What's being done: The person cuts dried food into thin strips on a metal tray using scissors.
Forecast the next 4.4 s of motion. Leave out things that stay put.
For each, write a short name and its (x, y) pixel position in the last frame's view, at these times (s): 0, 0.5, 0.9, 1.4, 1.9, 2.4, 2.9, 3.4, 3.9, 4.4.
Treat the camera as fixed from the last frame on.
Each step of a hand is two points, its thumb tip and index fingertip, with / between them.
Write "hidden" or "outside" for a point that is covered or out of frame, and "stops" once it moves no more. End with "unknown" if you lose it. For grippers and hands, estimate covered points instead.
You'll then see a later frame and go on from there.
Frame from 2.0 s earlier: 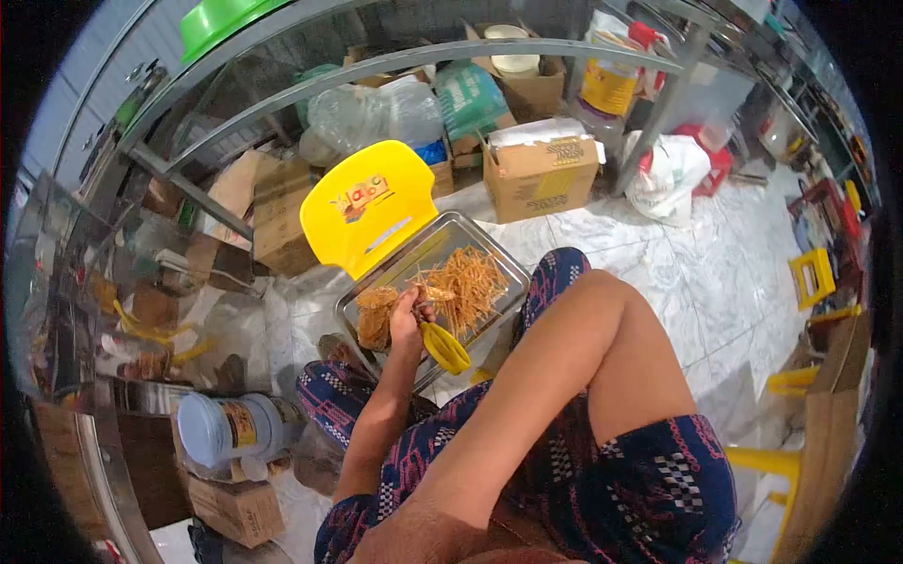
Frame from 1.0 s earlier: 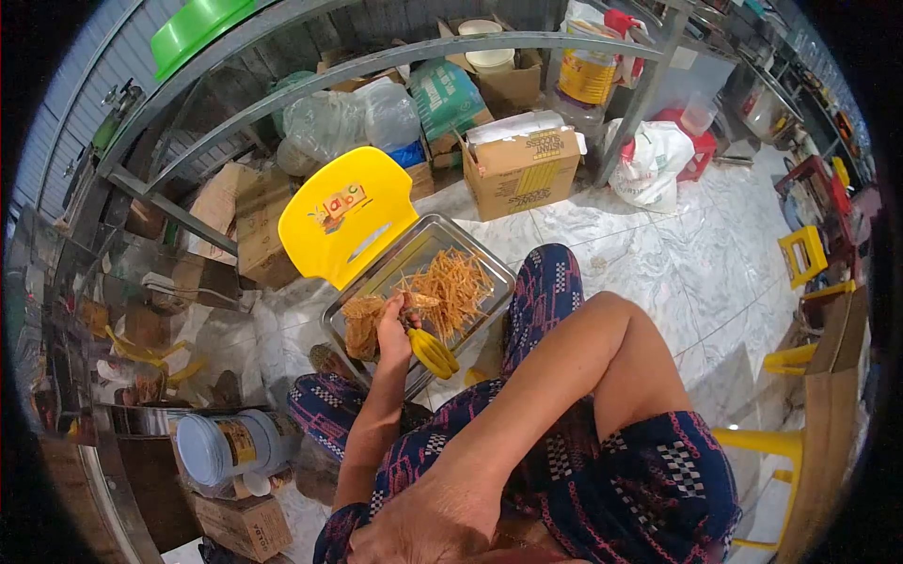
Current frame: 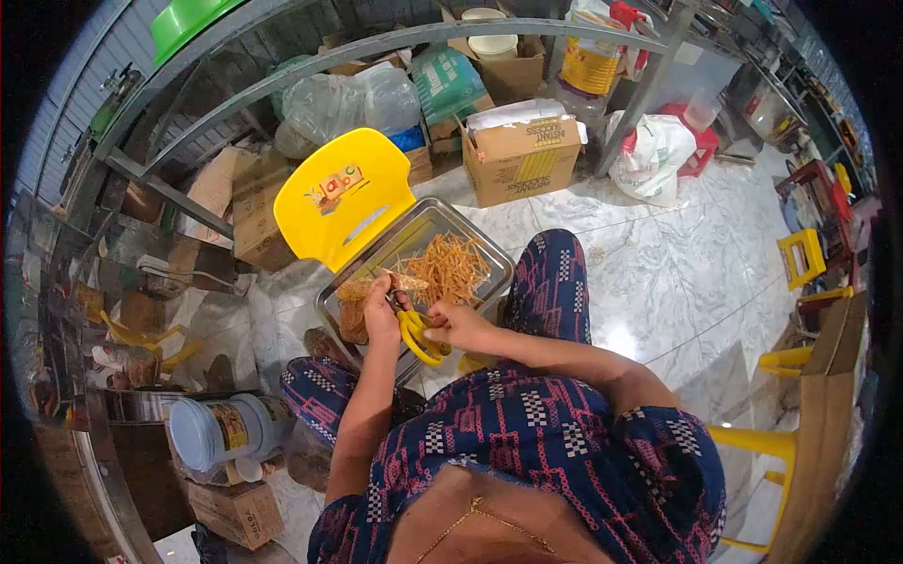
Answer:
yellow-handled scissors: (408, 320) (411, 311) (447, 285) (442, 305) (445, 306) stops
flat piece of orange dried food: (409, 283) (418, 284) (387, 279) (386, 275) (391, 273) (392, 276) (391, 275) (398, 274) (401, 278) (413, 283)
left hand: (385, 278)/(392, 277) (395, 278)/(399, 274) (370, 272)/(378, 272) (378, 274)/(379, 274) (386, 271)/(388, 270) (391, 273)/(393, 272) (393, 274)/(395, 273) (397, 274)/(402, 277) (401, 276)/(406, 279) (410, 278)/(413, 280)
right hand: (428, 333)/(433, 319) (416, 336)/(424, 320) (450, 299)/(448, 304) (450, 323)/(445, 318) (452, 328)/(449, 323) (455, 331)/(450, 322) (454, 326)/(454, 327) stops

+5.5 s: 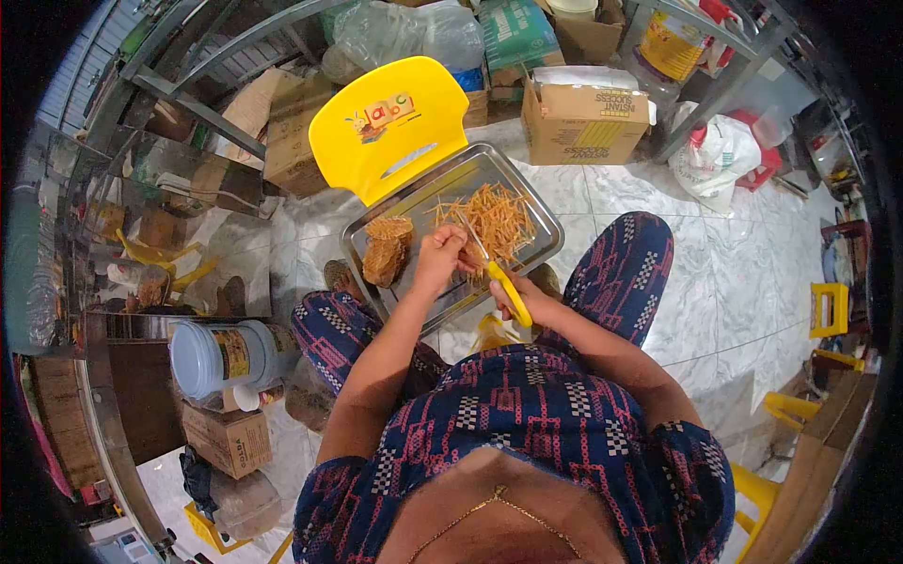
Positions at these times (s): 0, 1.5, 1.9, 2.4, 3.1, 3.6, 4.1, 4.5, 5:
flat piece of orange dried food: (468, 247) (439, 224) (440, 225) (440, 226) (451, 231) (465, 244) (469, 246) (467, 245) (448, 230)
left hand: (461, 232)/(467, 239) (429, 209)/(436, 214) (433, 212)/(437, 214) (434, 211)/(439, 217) (449, 222)/(455, 227) (460, 229)/(465, 237) (465, 233)/(469, 240) (463, 232)/(468, 238) (439, 218)/(445, 225)

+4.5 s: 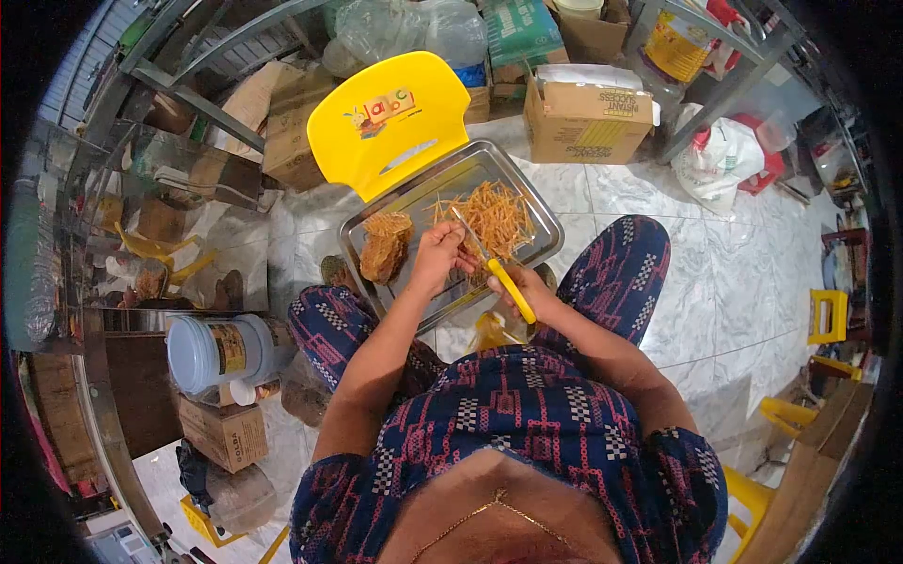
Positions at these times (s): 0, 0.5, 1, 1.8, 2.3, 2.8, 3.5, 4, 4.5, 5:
flat piece of orange dried food: (466, 244) (446, 228) (436, 223) (439, 225) (452, 232) (451, 233) (465, 242) (438, 224) (446, 228) (445, 228)
left hand: (461, 230)/(466, 236) (438, 216)/(444, 223) (428, 211)/(433, 215) (434, 214)/(438, 218) (446, 223)/(452, 224) (446, 222)/(451, 223) (460, 231)/(466, 239) (432, 214)/(437, 217) (441, 219)/(447, 225) (440, 218)/(444, 223)

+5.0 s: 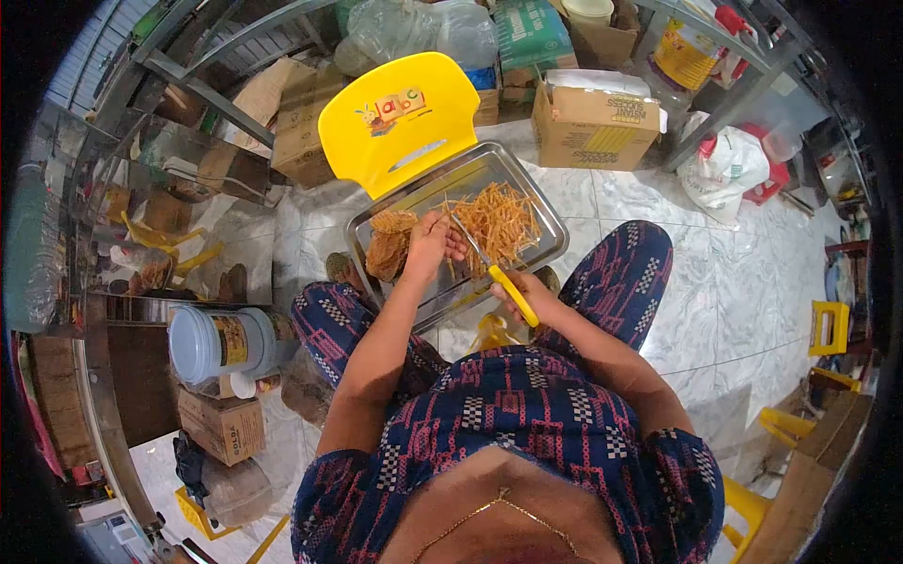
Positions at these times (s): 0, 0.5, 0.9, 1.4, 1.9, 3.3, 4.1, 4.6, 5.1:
yellow-handled scissors: (494, 269) (496, 270) (493, 270) (498, 266) (496, 269) (493, 267) (495, 268) (495, 265) (544, 245)
flat piece of orange dried food: (451, 227) (460, 232) (459, 231) (471, 241) (452, 223) (455, 228) (465, 234) (471, 239) hidden
left hand: (447, 217)/(451, 222) (458, 225)/(464, 229) (456, 224)/(461, 231) (467, 231)/(471, 239) (446, 218)/(452, 223) (450, 222)/(456, 224) (460, 228)/(465, 233) (465, 232)/(469, 241) (444, 238)/(442, 226)
right hand: (494, 286)/(496, 294) (496, 285)/(490, 285) (495, 284)/(491, 287) (497, 278)/(497, 289) (497, 284)/(492, 291) (493, 286)/(495, 287) (494, 287)/(495, 289) (496, 280)/(495, 287) (575, 239)/(529, 271)

